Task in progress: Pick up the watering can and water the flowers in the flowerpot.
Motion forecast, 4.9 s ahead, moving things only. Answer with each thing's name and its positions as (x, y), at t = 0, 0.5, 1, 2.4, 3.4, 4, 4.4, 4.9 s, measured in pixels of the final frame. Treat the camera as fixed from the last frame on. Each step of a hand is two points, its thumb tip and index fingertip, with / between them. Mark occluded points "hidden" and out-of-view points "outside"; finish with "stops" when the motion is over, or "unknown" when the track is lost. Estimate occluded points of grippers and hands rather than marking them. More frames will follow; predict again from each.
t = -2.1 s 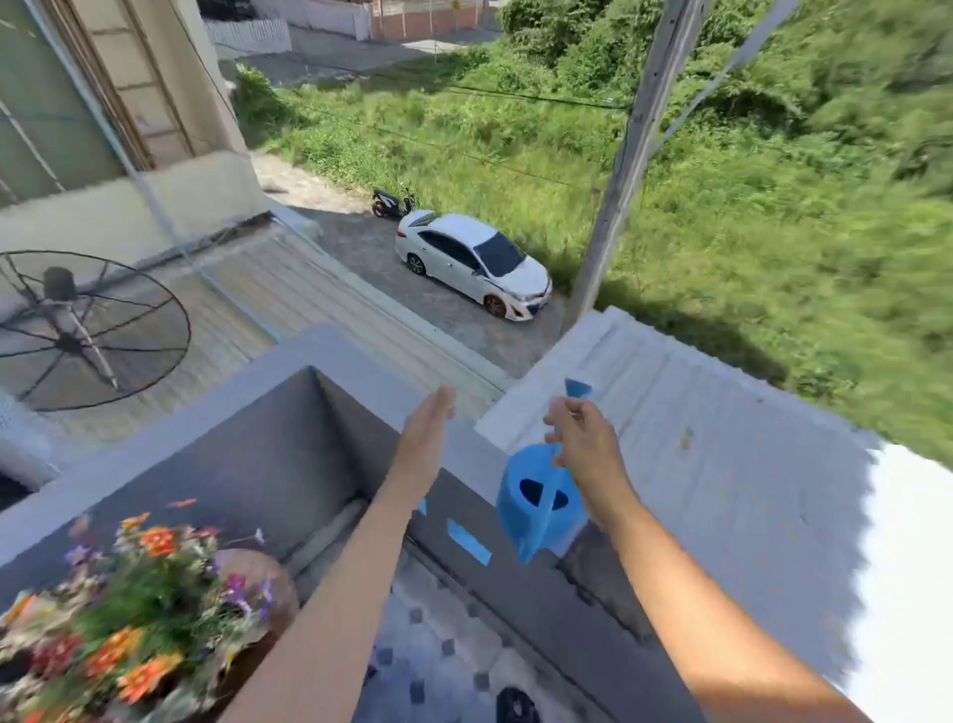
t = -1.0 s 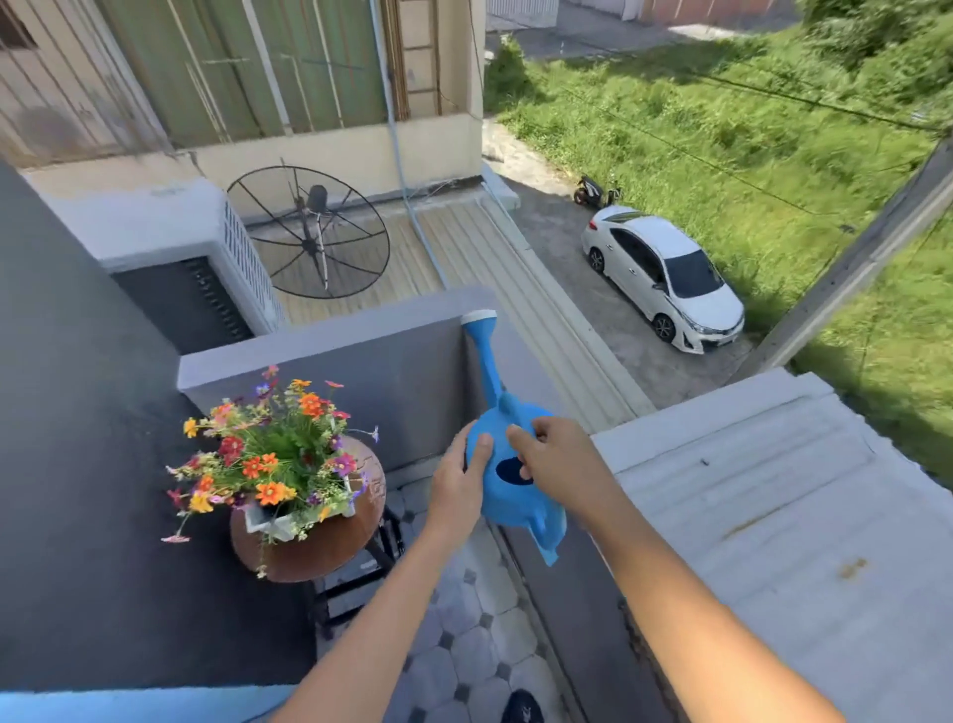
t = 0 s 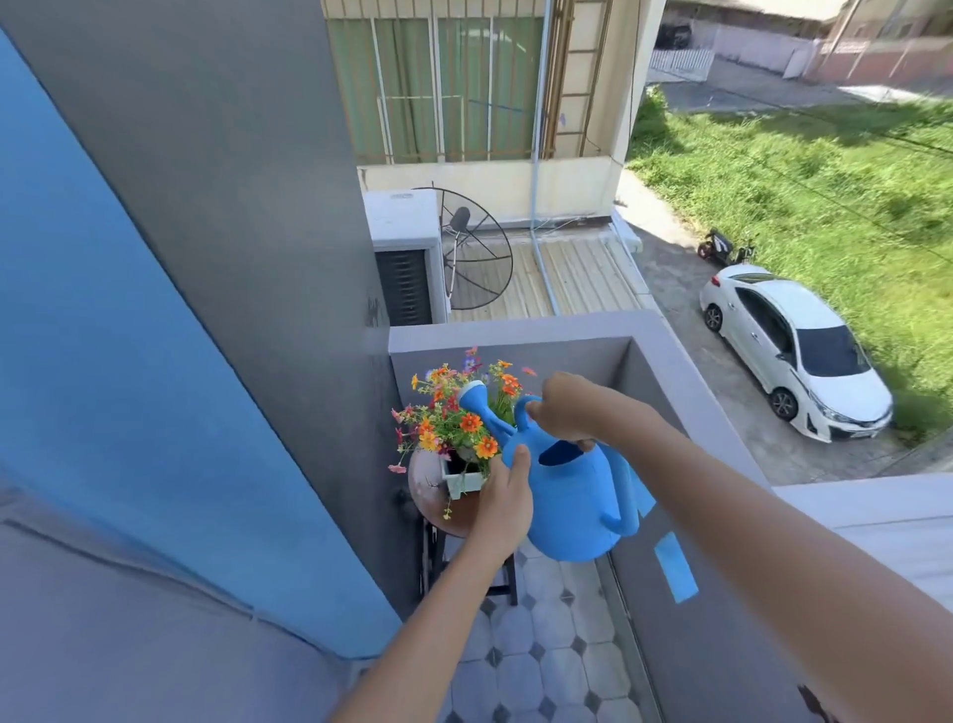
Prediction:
blue watering can: (569, 492) (580, 480) (622, 477) (605, 535) (672, 576) (648, 533) (613, 529) (569, 514)
left hand: (523, 443)/(521, 456) (542, 421)/(534, 444) (584, 423)/(576, 442) (553, 473)/(535, 481) (626, 498)/(601, 507) (604, 462)/(580, 472) (566, 467)/(544, 478) (525, 450)/(506, 463)
right hand: (535, 406)/(551, 410) (546, 392)/(563, 397) (596, 384)/(608, 391) (563, 422)/(590, 437) (635, 454)/(666, 477) (623, 425)/(642, 443) (574, 424)/(602, 441) (538, 408)/(556, 426)

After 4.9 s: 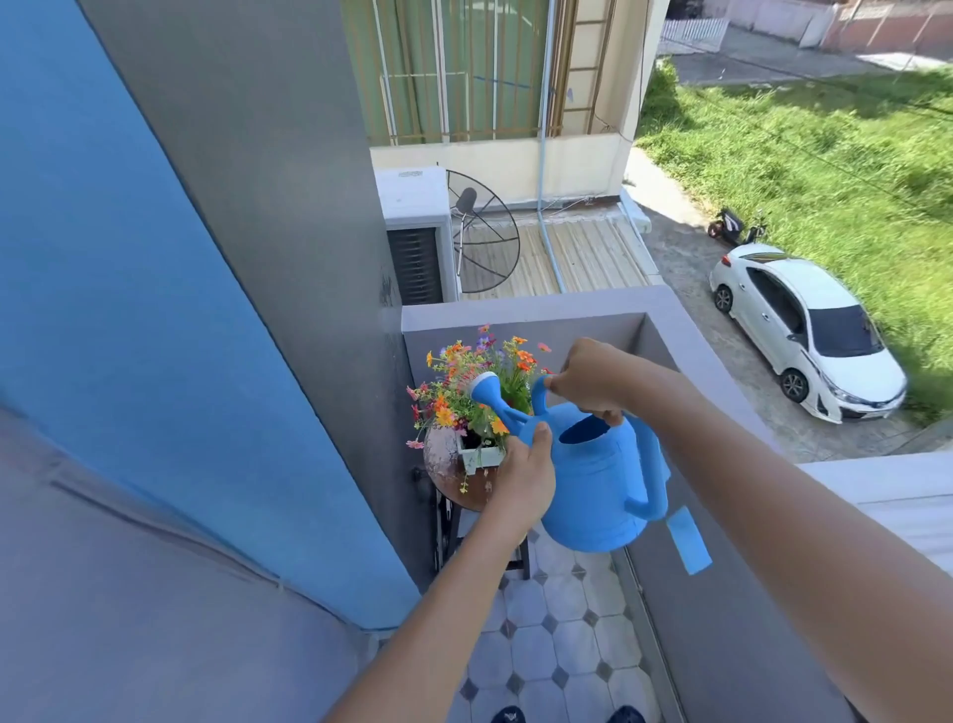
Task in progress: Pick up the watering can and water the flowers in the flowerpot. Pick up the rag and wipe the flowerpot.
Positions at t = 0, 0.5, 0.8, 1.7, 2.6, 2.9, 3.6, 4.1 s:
blue watering can: (590, 479) (623, 460) (631, 470) (788, 483) (822, 480) (831, 486) stops
brown rag: (846, 681) (846, 681) (846, 681) (846, 681) (846, 681) (846, 681) (871, 685) (838, 598)
left hand: (546, 417)/(525, 432) (590, 389)/(575, 419) (596, 418)/(575, 431) (777, 441)/(773, 452) (822, 441)/(833, 454) (861, 426)/(862, 416) (881, 652)/(860, 614) (830, 575)/(832, 579)
right hand: (558, 376)/(577, 393) (598, 361)/(615, 379) (610, 377)/(627, 403) (830, 434)/(818, 436) (862, 452)/(835, 455) (911, 463)/(893, 471) (931, 680)/(947, 663) (897, 611)/(900, 616)

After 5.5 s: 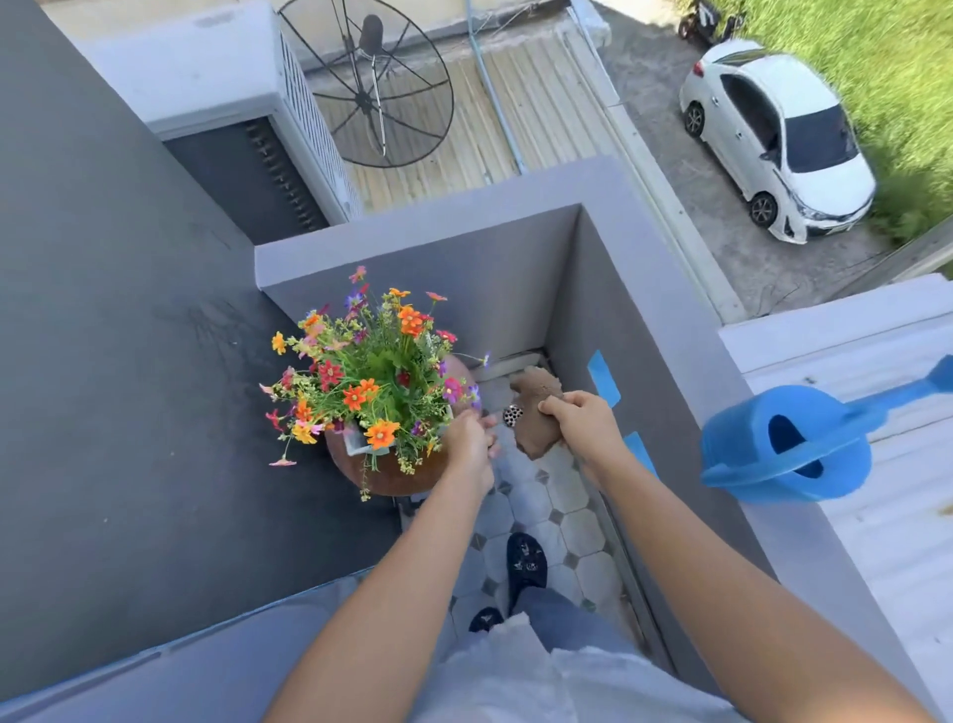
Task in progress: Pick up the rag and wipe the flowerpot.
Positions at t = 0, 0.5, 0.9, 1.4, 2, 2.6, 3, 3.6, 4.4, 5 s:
brown rag: (535, 410) (501, 413) (500, 412) (474, 280) (487, 177) (476, 283) (463, 229) (491, 169) (453, 203) (479, 232)
white flowerpot with colorful flowers: (375, 388) (371, 389) (356, 377) (366, 288) (361, 201) (348, 184) (343, 180) (342, 183) (314, 160) (345, 145)
left hand: (477, 422)/(487, 414) (436, 425)/(451, 426) (427, 436)/(424, 428) (382, 371)/(394, 380) (394, 303)/(403, 315) (387, 289)/(382, 295) (400, 281)/(401, 282) (411, 296)/(404, 295) (381, 273)/(389, 283) (395, 272)/(392, 276)
right hand: (541, 409)/(555, 414) (511, 407)/(517, 391) (512, 397)/(502, 390) (470, 269)/(480, 253) (482, 183)/(485, 152) (481, 325)/(465, 294) (460, 256)/(453, 218) (480, 185)/(480, 146) (447, 231)/(435, 192) (481, 257)/(467, 222)

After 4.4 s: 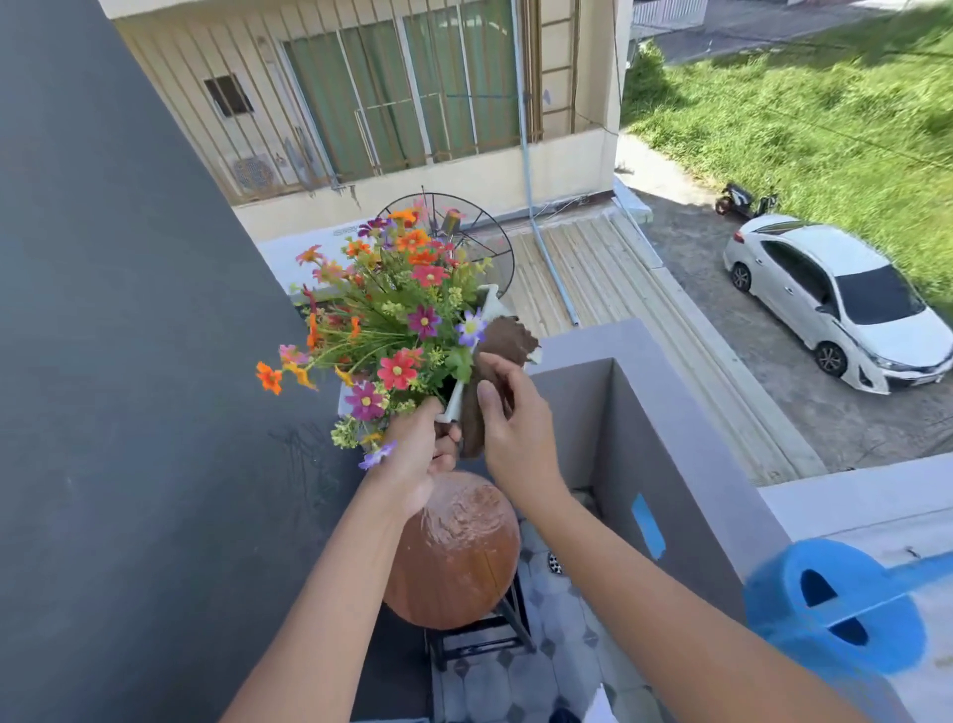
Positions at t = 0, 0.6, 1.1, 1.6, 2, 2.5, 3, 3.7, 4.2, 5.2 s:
brown rag: (494, 367) (513, 385) (550, 345) (507, 378) (487, 405) (539, 340) (570, 388) (519, 419) (505, 387) (479, 392)
white flowerpot with colorful flowers: (405, 337) (426, 329) (433, 344) (416, 335) (409, 329) (423, 329) (451, 331) (453, 335) (428, 319) (405, 315)
left hand: (440, 411)/(445, 419) (450, 411)/(448, 414) (463, 419)/(462, 425) (451, 414)/(454, 423) (437, 406)/(442, 413) (428, 417)/(428, 430) (406, 409)/(400, 418) (478, 380)/(487, 401) (452, 394)/(470, 404) (438, 397)/(437, 398)
right hand: (489, 385)/(482, 359) (514, 403)/(505, 379) (555, 356)/(553, 333) (503, 401)/(494, 378) (490, 411)/(483, 393) (541, 316)/(528, 305) (523, 347)/(538, 354) (514, 370)/(521, 362) (482, 378)/(497, 357) (467, 408)/(468, 384)

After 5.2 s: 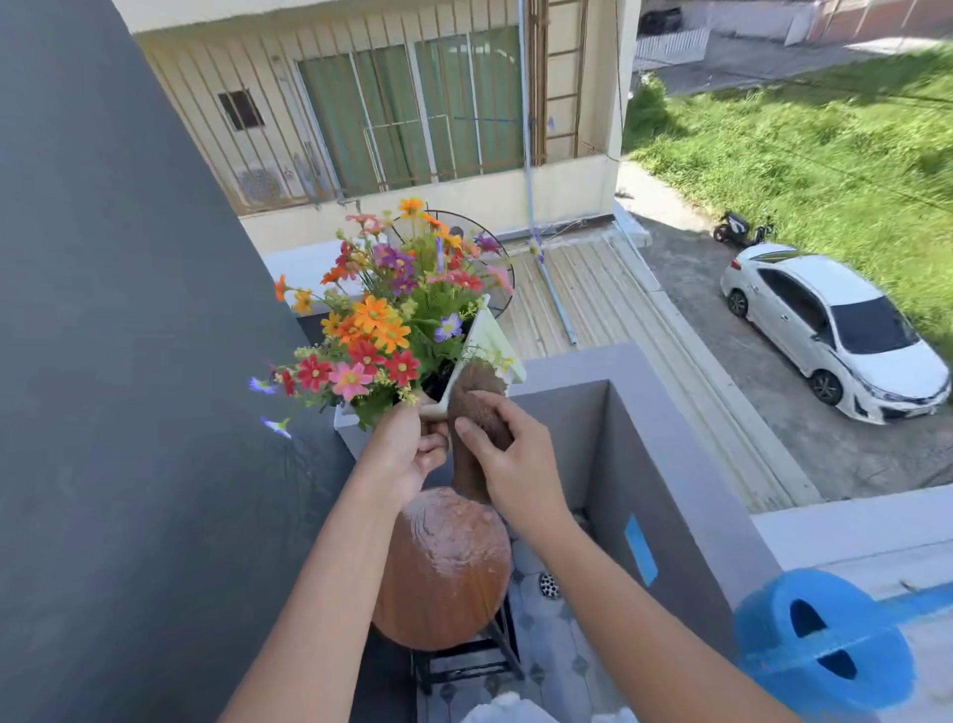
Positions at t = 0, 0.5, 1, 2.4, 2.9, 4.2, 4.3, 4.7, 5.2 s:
brown rag: (475, 410) (540, 362) (489, 412) (488, 389) (490, 382) (491, 385) (505, 360) (564, 364) (567, 399)
white flowerpot with colorful flowers: (405, 331) (415, 331) (406, 323) (406, 318) (403, 311) (401, 309) (409, 306) (447, 317) (461, 327)
left hand: (435, 413)/(433, 414) (442, 405)/(440, 416) (440, 397)/(443, 405) (442, 391)/(441, 397) (438, 389)/(445, 396) (443, 385)/(451, 393) (444, 390)/(450, 397) (443, 382)/(416, 405) (418, 391)/(403, 407)
right hand: (463, 425)/(465, 402) (531, 366)/(542, 353) (485, 398)/(479, 399) (495, 423)/(485, 388) (479, 391)/(478, 395) (484, 407)/(483, 377) (499, 376)/(497, 347) (548, 318)/(549, 339) (517, 357)/(536, 358)

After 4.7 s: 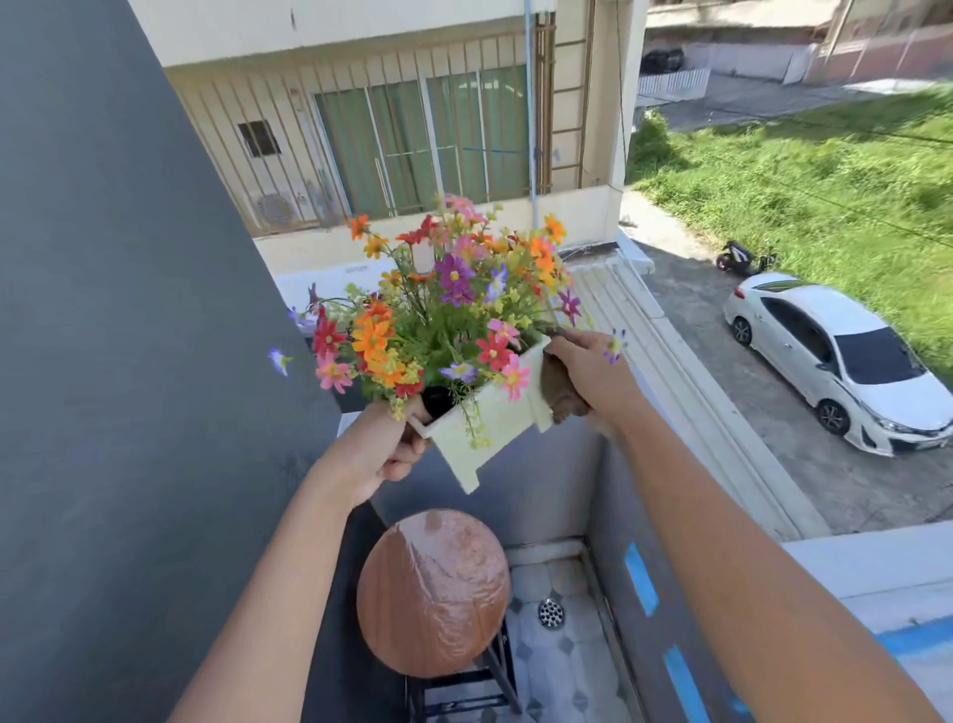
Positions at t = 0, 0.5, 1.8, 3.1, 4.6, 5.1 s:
brown rag: (561, 389) (564, 423) (492, 419) (517, 409) (503, 407) (531, 363)
white flowerpot with colorful flowers: (450, 343) (463, 352) (437, 333) (412, 342) (412, 334) (424, 341)
left hand: (445, 405)/(418, 426) (420, 412)/(406, 428) (447, 389)/(459, 403) (414, 389)/(435, 412) (420, 395)/(443, 412) (417, 400)/(443, 422)
right hand: (546, 345)/(548, 365) (516, 381)/(535, 383) (486, 397)/(490, 410) (502, 433)/(513, 396) (497, 424)/(497, 392) (531, 345)/(520, 332)

